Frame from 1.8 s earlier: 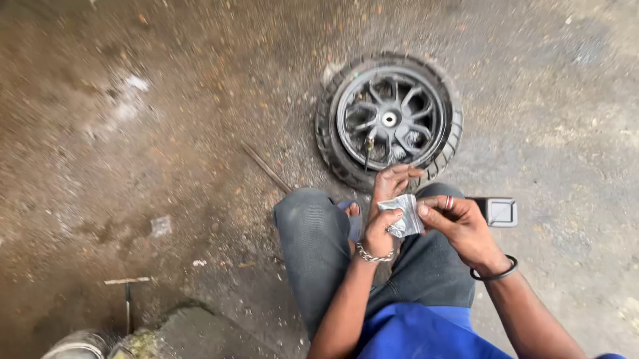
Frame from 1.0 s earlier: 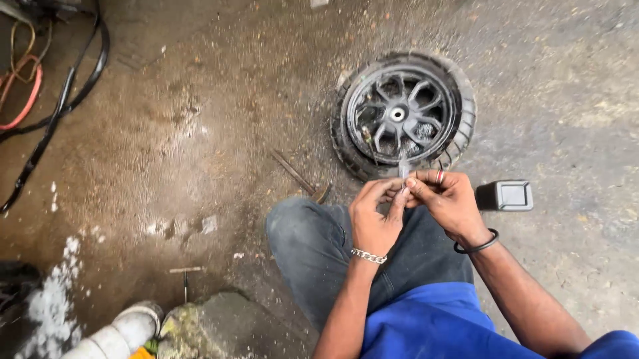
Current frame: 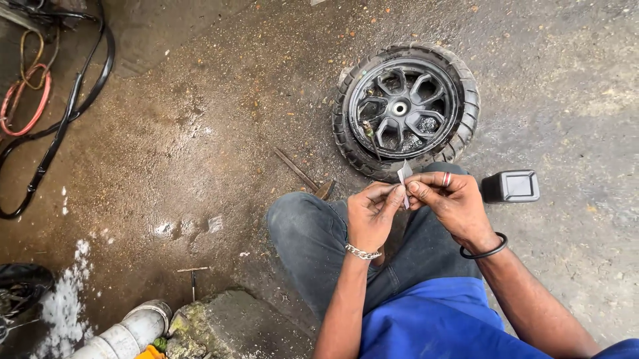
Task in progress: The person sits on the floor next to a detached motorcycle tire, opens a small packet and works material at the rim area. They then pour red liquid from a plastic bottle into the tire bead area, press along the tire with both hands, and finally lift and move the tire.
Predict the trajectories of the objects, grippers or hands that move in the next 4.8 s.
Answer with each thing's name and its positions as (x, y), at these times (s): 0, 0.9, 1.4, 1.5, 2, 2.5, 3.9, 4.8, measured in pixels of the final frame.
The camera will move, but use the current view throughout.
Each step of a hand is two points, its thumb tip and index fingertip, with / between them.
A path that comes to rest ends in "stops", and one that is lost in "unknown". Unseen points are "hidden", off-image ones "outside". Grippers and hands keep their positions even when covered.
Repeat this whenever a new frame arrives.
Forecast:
small clear plastic packet: (404, 181) (390, 177) (398, 174) (397, 175) (390, 197) (381, 190) (387, 161) (382, 156)
left hand: (400, 191)/(404, 188) (383, 187)/(383, 187) (386, 190)/(382, 185) (385, 195)/(383, 188) (375, 198)/(370, 203) (373, 194)/(366, 183) (371, 170)/(393, 143) (368, 167)/(391, 144)
right hand: (414, 186)/(407, 183) (397, 189)/(392, 183) (400, 187)/(397, 188) (400, 191)/(397, 191) (394, 209)/(391, 205) (390, 207)/(400, 205) (378, 160)/(392, 157) (375, 148)/(383, 160)

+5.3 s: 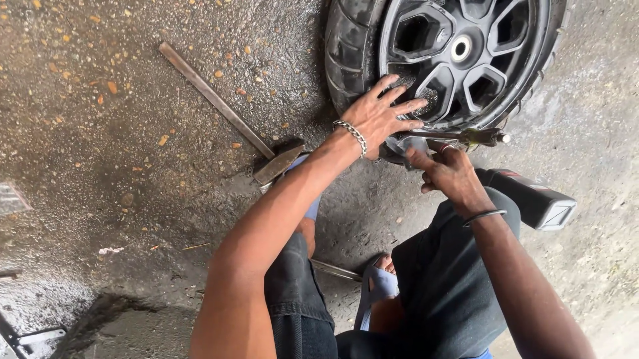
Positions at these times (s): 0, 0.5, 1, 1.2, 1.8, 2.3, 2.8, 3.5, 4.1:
small clear plastic packet: (410, 149) (409, 151) (410, 147) (410, 148) (413, 155) (390, 179) stops
left hand: (368, 148)/(420, 125) (371, 131)/(418, 124) (369, 137)/(418, 124) (364, 156)/(419, 127) (364, 154)/(419, 125) (411, 161)/(418, 133) (394, 156)/(403, 135) (394, 145)/(390, 139) (389, 167)/(393, 132)
right hand: (408, 150)/(415, 157) (417, 161)/(420, 151) (432, 150)/(424, 154) (433, 153)/(424, 155) (441, 165)/(434, 167) (413, 192)/(434, 154) (402, 188)/(418, 144) (403, 187)/(428, 142) (396, 187)/(413, 143)

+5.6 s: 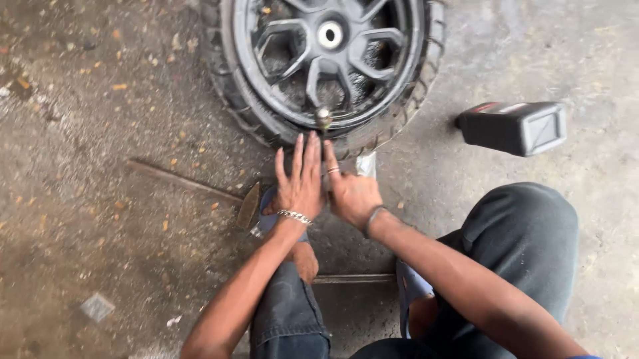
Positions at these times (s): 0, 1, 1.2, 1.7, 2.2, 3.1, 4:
dark grey plastic bottle: (513, 128) (497, 99) (548, 161) (524, 184) (518, 167) (530, 164) (518, 149)
left hand: (322, 174)/(313, 135) (323, 173)/(317, 133) (332, 172)/(315, 118) (282, 135)/(277, 122) (299, 149)/(278, 123) (325, 188)/(319, 139) (451, 146)/(460, 127)
right hand: (334, 189)/(339, 134) (470, 127)/(527, 78) (508, 167)/(589, 138) (502, 186)/(562, 159) (491, 193)/(529, 156) (506, 183)/(536, 154) (479, 165)/(505, 145)

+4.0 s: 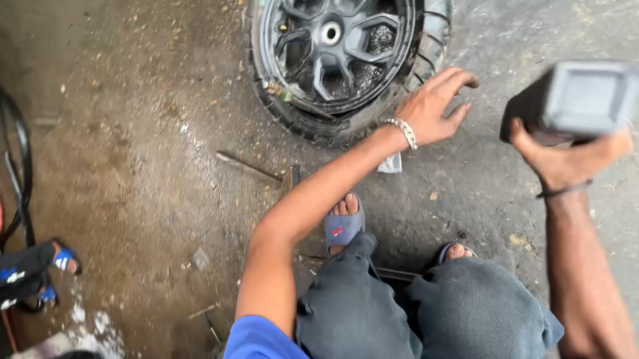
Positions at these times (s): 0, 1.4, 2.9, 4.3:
dark grey plastic bottle: (569, 104) (540, 99) (514, 105) hidden
left hand: (466, 108)/(474, 84) (460, 132)/(464, 117) (447, 116)/(445, 101) (479, 151)/(483, 128)
right hand: (504, 126)/(552, 102) (504, 123)/(584, 81) (480, 122)/(522, 107) (450, 163)/(468, 143)

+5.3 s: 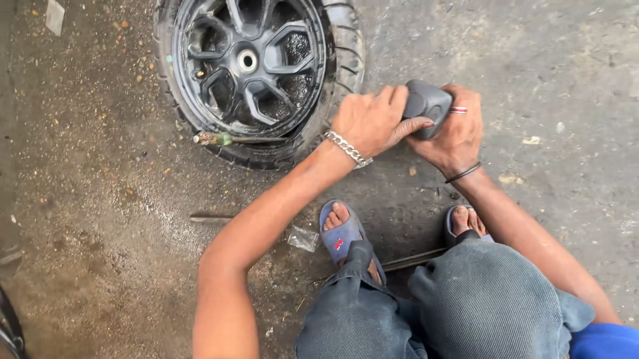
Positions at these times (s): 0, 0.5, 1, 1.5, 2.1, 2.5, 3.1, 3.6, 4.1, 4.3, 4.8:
dark grey plastic bottle: (426, 107) (420, 112) (418, 118) (425, 114) (443, 126) (444, 127) (448, 128) (446, 127) (450, 127) stops
black bottle cap: (412, 105) (402, 110) (395, 117) hidden hidden hidden (292, 218) stops
left hand: (411, 125)/(407, 93) (399, 130)/(421, 102) (383, 141)/(422, 115) (375, 138)/(367, 141) (418, 140)/(447, 121) (418, 147)/(447, 128) (442, 146)/(458, 126) (436, 145)/(462, 122) (431, 142)/(455, 130) (443, 139)/(450, 131) (447, 143)/(448, 137)
right hand: (406, 125)/(444, 90) (404, 128)/(437, 93) (404, 131)/(437, 94) (405, 130)/(446, 97) (419, 138)/(464, 107) (420, 141)/(464, 109) (427, 147)/(467, 110) (431, 145)/(471, 108) (430, 145)/(468, 110) stops

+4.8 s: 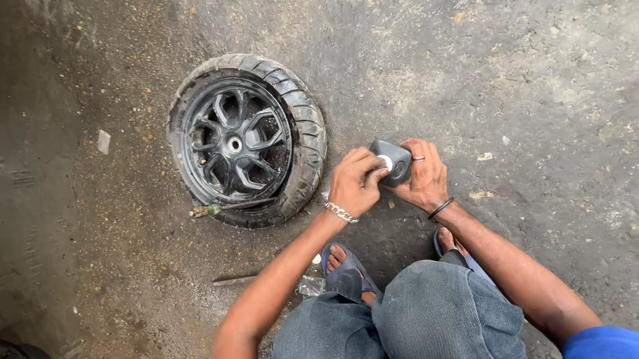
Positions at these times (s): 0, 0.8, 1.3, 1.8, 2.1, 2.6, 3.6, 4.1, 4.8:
dark grey plastic bottle: (392, 162) (384, 178) (386, 164) (390, 164) (382, 164) (363, 183) (304, 213) (301, 213) (308, 209)
left hand: (384, 173)/(383, 168) (392, 132)/(390, 128) (360, 166)/(361, 152) (369, 168)/(378, 145) (359, 134)/(359, 116) (293, 264)/(281, 257) (304, 233)/(312, 214) (301, 229)/(310, 213) (309, 219)/(315, 201)
right hand: (381, 175)/(402, 145) (385, 194)/(386, 157) (381, 181)/(393, 146) (383, 182)/(395, 145) (379, 185)/(389, 147) (361, 200)/(367, 164) (312, 231)/(308, 196) (306, 232)/(298, 191) (302, 232)/(294, 187)

